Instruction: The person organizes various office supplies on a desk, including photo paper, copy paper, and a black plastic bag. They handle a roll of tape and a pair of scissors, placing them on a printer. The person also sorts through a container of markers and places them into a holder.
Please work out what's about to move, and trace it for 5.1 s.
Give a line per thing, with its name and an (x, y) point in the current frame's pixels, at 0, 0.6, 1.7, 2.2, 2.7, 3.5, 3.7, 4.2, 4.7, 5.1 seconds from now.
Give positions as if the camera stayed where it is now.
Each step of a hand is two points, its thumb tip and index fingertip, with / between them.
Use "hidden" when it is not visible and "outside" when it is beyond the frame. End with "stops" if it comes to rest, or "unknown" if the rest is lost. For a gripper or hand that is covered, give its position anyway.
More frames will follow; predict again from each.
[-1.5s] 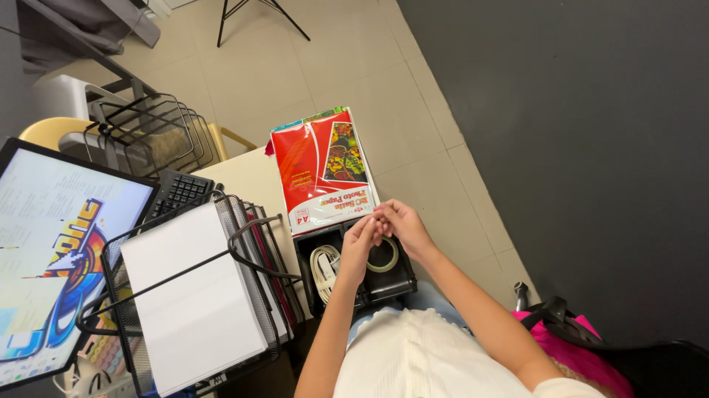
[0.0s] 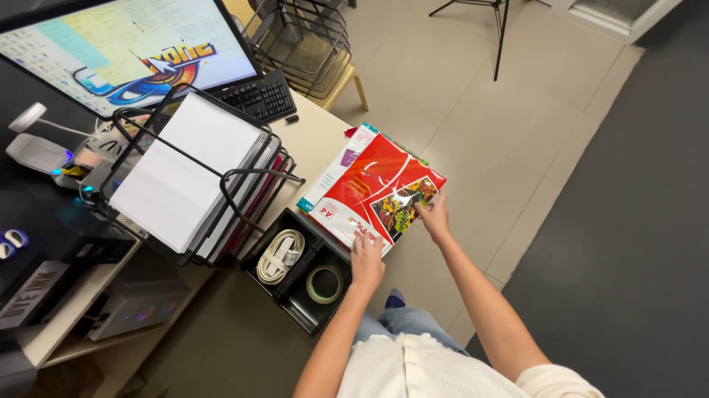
red photo paper pack: (377, 195) (371, 190) (403, 209) (412, 202) (415, 195) (385, 173) (397, 176) (409, 182) (430, 189) (436, 195)
green photo paper pack: hidden hidden hidden hidden hidden (376, 155) (393, 167) (399, 170) (406, 163) (408, 167)
teal and white paper pack: (336, 171) (403, 140) (362, 229) (372, 229) (382, 228) (394, 200) (397, 192) (406, 171) (416, 177) (424, 181)
left hand: (378, 262)/(379, 239) (379, 255)/(373, 230) (382, 240)/(369, 251) (385, 234)/(378, 241) (381, 235)/(384, 235) (367, 217)/(352, 215) (379, 212)/(369, 210) (381, 219)/(373, 212) (378, 204)/(368, 196) (371, 217)/(373, 218)
right hand: (415, 204)/(441, 187) (428, 193)/(434, 183) (443, 163)/(441, 152) (440, 155)/(442, 153) (440, 154)/(443, 156) (421, 127)/(415, 116) (422, 137)/(413, 122) (427, 137)/(420, 131) (430, 130)/(422, 124) (432, 132)/(424, 126)

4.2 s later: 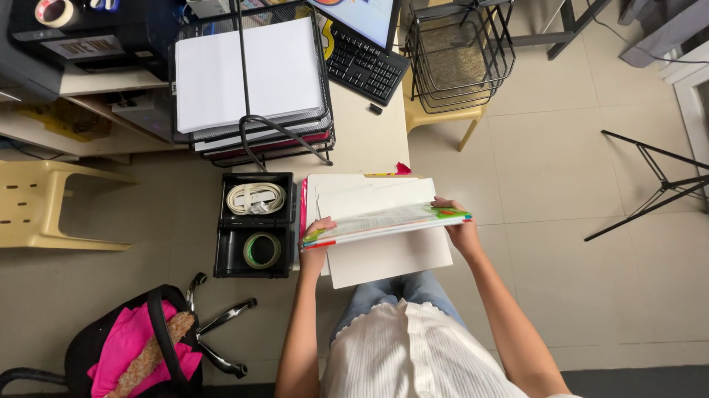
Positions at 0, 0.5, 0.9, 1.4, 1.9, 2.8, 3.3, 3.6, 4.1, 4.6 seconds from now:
red photo paper pack: (385, 233) (389, 258) (390, 267) (390, 268) (403, 279) stops
green photo paper pack: (385, 219) (394, 220) (396, 223) (396, 222) (386, 214) (417, 216) (415, 214) (414, 215) (410, 223) (404, 231)
teal and white paper pack: (385, 229) (388, 241) (390, 251) (392, 263) (384, 261) (344, 228) (345, 227) (346, 224) (340, 219) (326, 260)
left hand: (334, 238)/(333, 228) (338, 229)/(338, 215) (329, 228)/(329, 230) (329, 234)/(327, 226) (335, 233)/(319, 218) (334, 238)/(330, 233) (340, 240)/(336, 238) (337, 240)/(334, 232) (348, 239)/(338, 229) (326, 250)/(323, 245)
right hand: (435, 218)/(435, 207) (443, 215)/(443, 205) (443, 219)/(442, 208) (445, 220)/(442, 210) (443, 210)/(439, 195) (467, 213)/(468, 205) (466, 209)/(464, 202) (464, 208)/(462, 201) (454, 209)/(452, 202) (415, 218)/(417, 204)

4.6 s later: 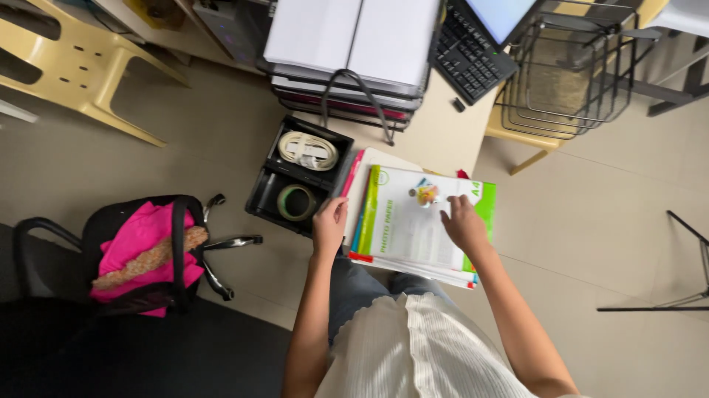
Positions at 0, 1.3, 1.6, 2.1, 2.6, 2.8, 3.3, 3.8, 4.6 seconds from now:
green photo paper pack: (428, 219) (342, 181) stops
clear tape roll with green core: (296, 202) (283, 180) (279, 180) (287, 171) (288, 175) (279, 172) (277, 175) (261, 176) (260, 172)
left hand: (346, 204)/(345, 199) (265, 174)/(278, 171) (254, 166)/(270, 169) (267, 170)/(269, 157) (269, 169)/(277, 170) (246, 157)/(259, 164) (270, 179)/(269, 172) (224, 166)/(243, 168) (243, 183)/(248, 177)
right hand: (441, 213)/(450, 201) (293, 196)/(292, 190) (285, 198)/(284, 191) (286, 189)/(290, 178) (298, 182)/(297, 175) (301, 183)/(296, 179) (280, 185)/(283, 179) (288, 188)/(281, 184) (283, 196)/(275, 183)

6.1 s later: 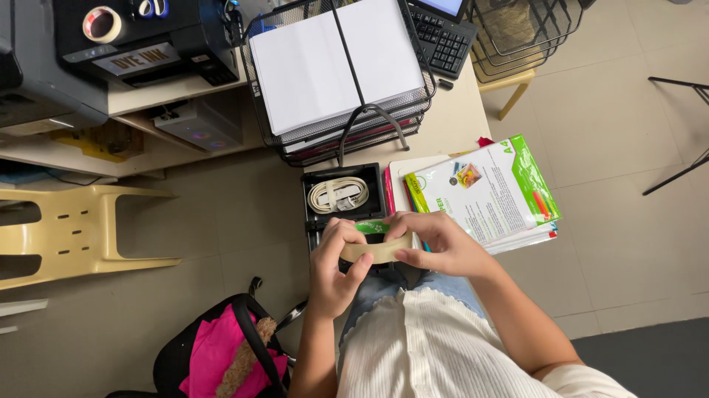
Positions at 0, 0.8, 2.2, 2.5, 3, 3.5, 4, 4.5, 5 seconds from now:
clear tape roll with green core: (374, 242) (371, 228) (367, 222) (363, 222) (362, 229) (340, 222) (335, 240) (273, 254) (182, 237)
left hand: (371, 253)/(361, 246) (377, 264)/(385, 245) (400, 254)/(392, 228) (396, 252)/(388, 228) (395, 252)/(388, 230) (375, 245)/(368, 232) (372, 255)/(359, 238) (310, 263)/(290, 250) (222, 252)/(206, 236)
right hand: (399, 257)/(394, 246) (400, 226)/(395, 206) (412, 227)/(390, 230) (405, 230)/(385, 233) (406, 230)/(387, 237) (382, 231)/(376, 217) (374, 230)/(371, 223) (298, 246)/(291, 234) (204, 234)/(195, 226)

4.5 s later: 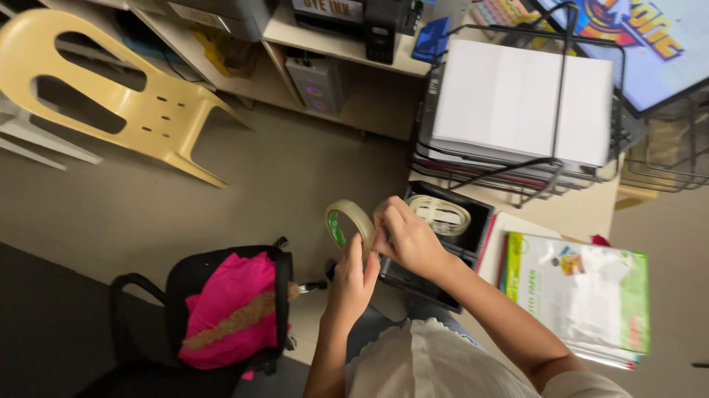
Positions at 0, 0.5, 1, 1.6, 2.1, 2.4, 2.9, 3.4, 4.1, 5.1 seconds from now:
clear tape roll with green core: (350, 229) (248, 150) (241, 61) (300, 5) outside outside outside outside outside outside
left hand: (374, 254)/(362, 234) (299, 202)/(294, 181) (283, 112)/(274, 84) (330, 50)/(335, 48) outside outside outside outside outside (388, 113)/(392, 114)
right hand: (378, 234)/(381, 220) (300, 179)/(298, 168) (288, 117)/(293, 111) (335, 28)/(339, 25) (381, 14)/(393, 4) outside outside outside outside (385, 109)/(390, 106)

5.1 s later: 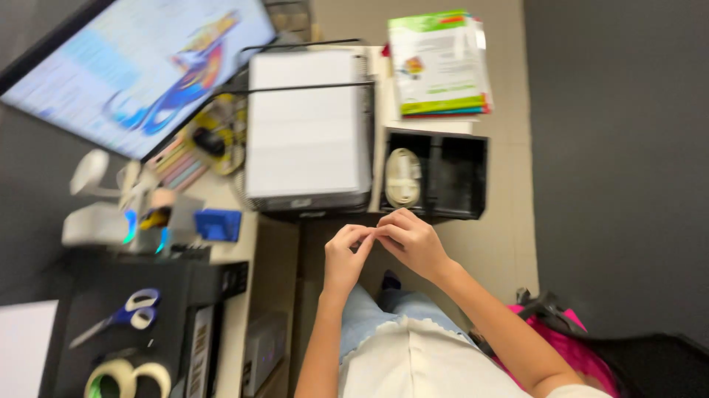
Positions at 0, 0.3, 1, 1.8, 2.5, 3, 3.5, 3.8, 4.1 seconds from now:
green photo paper pack: (436, 64) (436, 64) (436, 64) (436, 64) outside outside outside outside outside
left hand: (372, 235)/(372, 230) (440, 188)/(439, 185) (437, 75)/(433, 79) (431, 84)/(428, 84) (429, 99)/(413, 93) (433, 100)/(424, 96) (442, 110)/(439, 101) (447, 125)/(445, 110) (453, 123)/(450, 103)
right hand: (379, 239)/(379, 233) (454, 187)/(457, 181) (451, 61)/(449, 62) (438, 84)/(439, 86) (433, 97)/(440, 85) (437, 92)/(448, 85) (462, 93)/(463, 90) (478, 117)/(470, 97) (489, 114)/(479, 96)

